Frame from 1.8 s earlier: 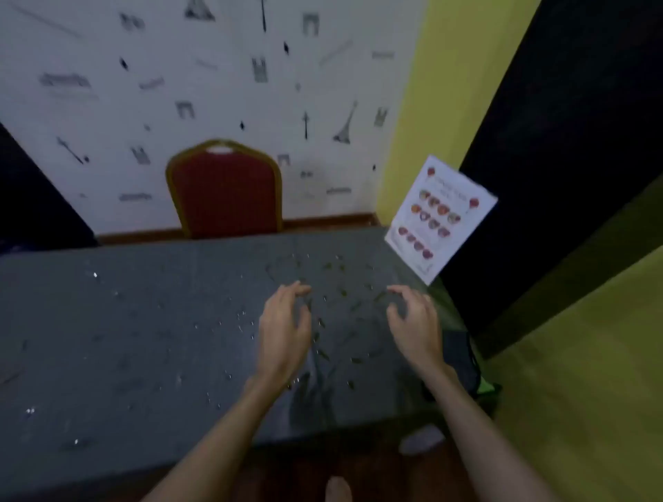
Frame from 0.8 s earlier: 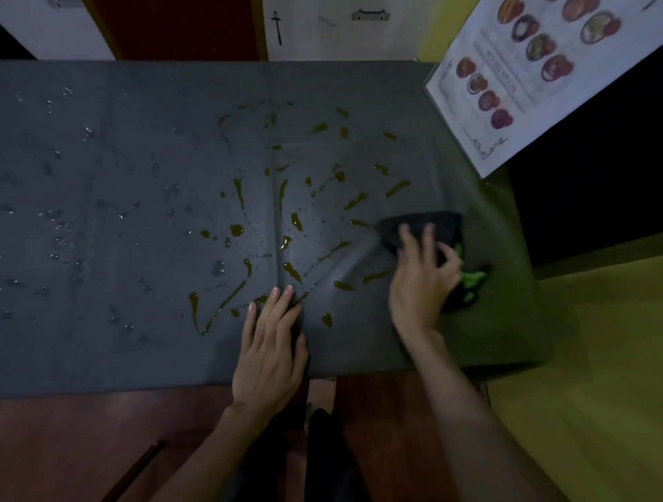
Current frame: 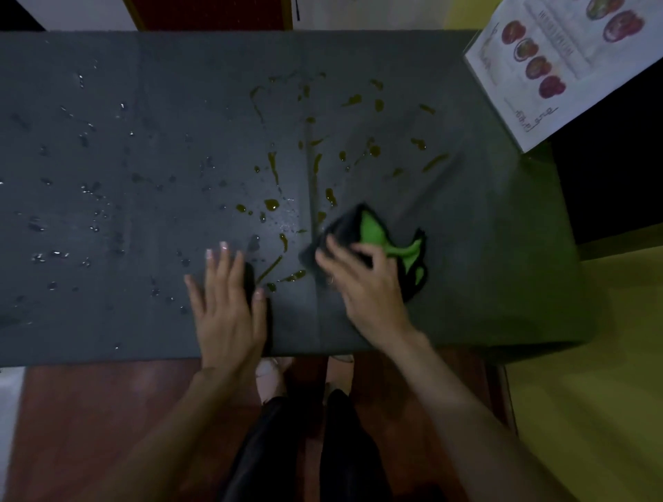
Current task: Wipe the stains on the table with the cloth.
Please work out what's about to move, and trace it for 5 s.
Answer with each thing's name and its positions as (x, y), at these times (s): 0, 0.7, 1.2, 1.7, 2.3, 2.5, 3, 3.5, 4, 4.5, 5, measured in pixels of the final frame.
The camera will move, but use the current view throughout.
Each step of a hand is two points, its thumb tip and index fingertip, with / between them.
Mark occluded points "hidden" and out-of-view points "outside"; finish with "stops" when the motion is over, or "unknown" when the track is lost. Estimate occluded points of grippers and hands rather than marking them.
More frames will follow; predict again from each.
dark grey and green cloth: (368, 250) (289, 272) (292, 231) (465, 220) (425, 176) (444, 125) (411, 111) (255, 96) (264, 44) (381, 61) (266, 111)
left hand: (255, 286)/(234, 253) (206, 278)/(196, 248) (202, 277)/(198, 248) (201, 201)/(206, 180) (215, 165)/(215, 146) (219, 149)/(215, 125) (214, 142)/(210, 120) (191, 105)/(187, 81) (184, 100)/(183, 77) (185, 100)/(183, 78) (174, 92)/(173, 75)
right hand: (335, 274)/(323, 249) (275, 286)/(260, 261) (291, 231)/(295, 203) (451, 211)/(471, 196) (428, 194)/(420, 166) (432, 119)/(450, 104) (415, 138)/(412, 110) (277, 137)/(252, 120) (277, 80)/(260, 57) (375, 60)/(384, 40) (299, 137)/(274, 118)

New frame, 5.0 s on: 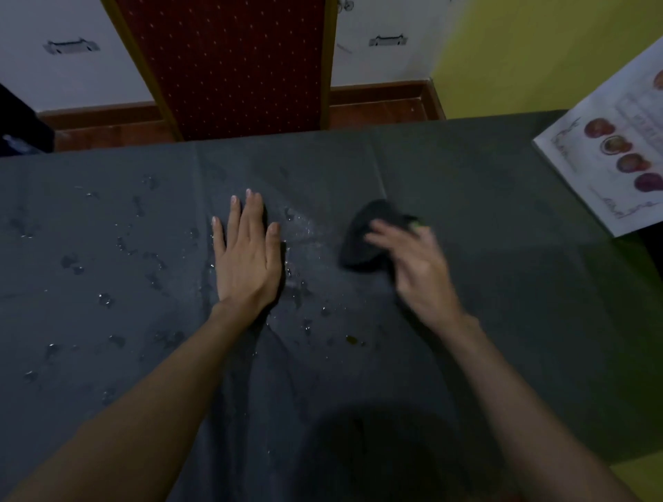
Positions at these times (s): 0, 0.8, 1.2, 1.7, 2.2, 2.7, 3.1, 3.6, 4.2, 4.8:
dark grey and green cloth: (379, 236) (453, 288) (419, 434) (386, 466) (368, 452) (354, 376) (352, 355) (232, 396) (202, 361) (173, 304)
left hand: (269, 222)/(254, 195) (277, 394)/(261, 352) (274, 398)/(260, 352) (269, 400)/(260, 352) (202, 457)/(202, 405) (118, 448)/(118, 396) (106, 426)/(108, 374) (98, 413)/(110, 360) (77, 351)/(85, 308) (75, 349)/(62, 308)
right hand: (402, 250)/(373, 233) (435, 297)/(432, 277) (440, 449)/(401, 442) (391, 492)/(350, 485) (347, 460)/(340, 424) (337, 387)/(332, 351) (353, 378)/(343, 347) (263, 399)/(224, 394) (218, 376)/(187, 368) (185, 321)/(150, 310)

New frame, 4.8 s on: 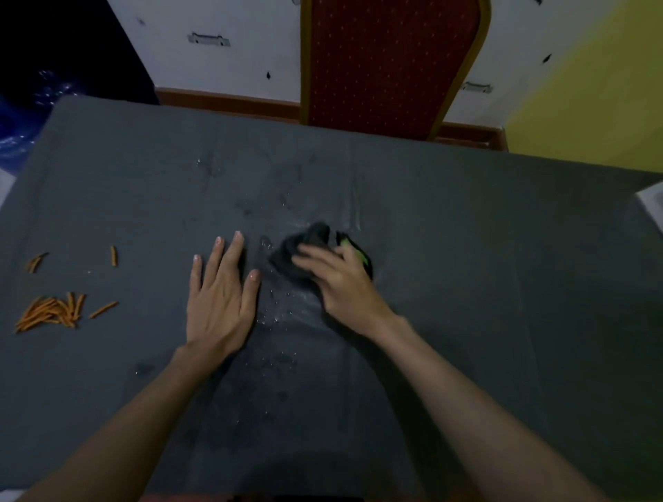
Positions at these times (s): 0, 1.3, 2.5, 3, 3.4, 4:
dark grey and green cloth: (319, 257) (272, 158) (244, 213) (306, 224) (370, 280) (319, 353)
left hand: (251, 270)/(240, 237) (211, 227)/(199, 203) (184, 301)/(181, 267) (186, 298)/(183, 264) (160, 374)/(152, 329) (149, 392)/(154, 347)
right hand: (325, 273)/(301, 257) (262, 173)/(247, 154) (245, 233)/(219, 215) (294, 237)/(285, 215) (369, 298)/(360, 273) (333, 372)/(315, 346)

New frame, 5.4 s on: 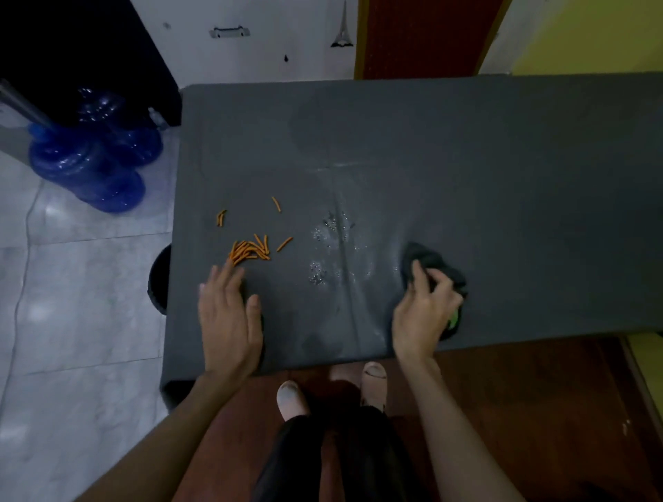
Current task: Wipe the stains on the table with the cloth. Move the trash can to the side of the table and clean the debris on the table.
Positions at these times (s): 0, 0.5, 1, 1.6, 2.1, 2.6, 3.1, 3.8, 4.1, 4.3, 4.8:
dark grey and green cloth: (435, 288) (402, 208) (401, 214) (273, 181) (240, 193) (286, 218) (233, 213) (248, 231) hidden hidden hidden
black lined trash can: (160, 279) (160, 279) (160, 279) (160, 279) (160, 279) (160, 279) (160, 279) (160, 279) (152, 271) (178, 275) (183, 279)
pile of orange snack sticks: (250, 250) (250, 250) (250, 250) (250, 250) (250, 250) (249, 251) (211, 250) stops
left hand: (251, 293)/(240, 270) (223, 284)/(208, 267) (213, 270)/(199, 258) (204, 259)/(189, 243) (207, 261)/(190, 243) (203, 264)/(190, 244) (176, 261)/(179, 232) (92, 265)/(89, 250) (105, 284)/(100, 278) (135, 294)/(136, 296) (152, 295)/(148, 300)
right hand: (417, 287)/(419, 266) (396, 209)/(398, 193) (392, 219)/(395, 204) (280, 187)/(274, 176) (248, 210)/(231, 205) (280, 230)/(278, 209) (238, 221)/(243, 204) (105, 222)/(101, 202) (163, 245)/(167, 233) (191, 254)/(199, 239) (206, 256)/(216, 244)

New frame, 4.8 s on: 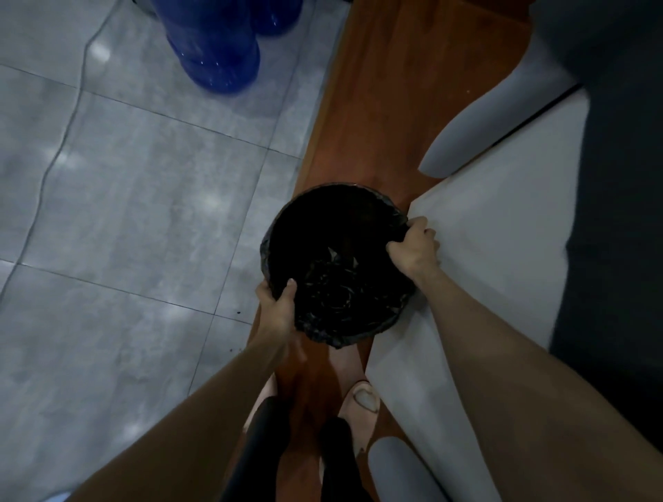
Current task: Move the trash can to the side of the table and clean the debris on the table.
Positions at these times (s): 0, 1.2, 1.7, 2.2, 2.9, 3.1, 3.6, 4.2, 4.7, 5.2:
black lined trash can: (339, 264) (428, 306) (453, 337) (475, 338) (483, 345) (476, 347) (432, 291) (326, 262) (328, 256) (332, 259)
left hand: (295, 280)/(275, 279) outside/(149, 298) outside/(243, 333) outside/(254, 319) outside/(249, 317) outside/(245, 326) (227, 358)/(217, 244) (269, 254)/(262, 233) (271, 243)/(256, 228) (284, 278)/(241, 216)

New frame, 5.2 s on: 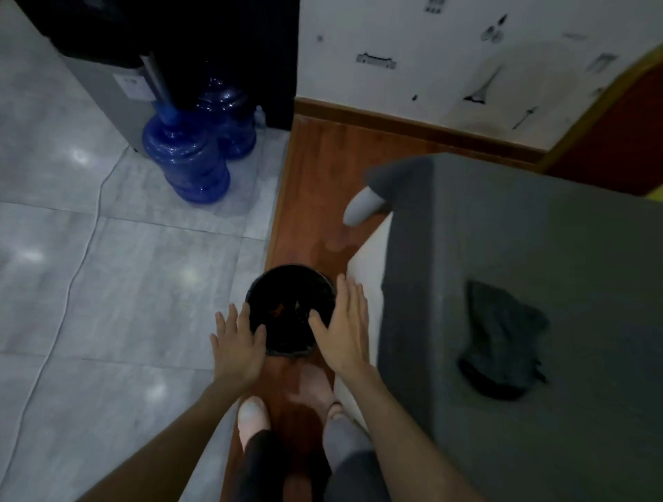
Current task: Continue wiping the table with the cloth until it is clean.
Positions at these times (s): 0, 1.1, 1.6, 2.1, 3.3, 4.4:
dark grey and green cloth: (503, 340) (477, 455) (543, 495) (567, 475) (600, 253) (486, 174)
left hand: (259, 322)/(241, 301) (424, 462)/(393, 423) (427, 454)/(398, 420) (434, 447)/(414, 410) (487, 364)/(456, 324) (494, 268)/(465, 233)
right hand: (314, 308)/(342, 273) (463, 461)/(451, 429) (499, 492)/(489, 449) (553, 468)/(547, 433) (591, 241)/(596, 223) (473, 171)/(471, 151)

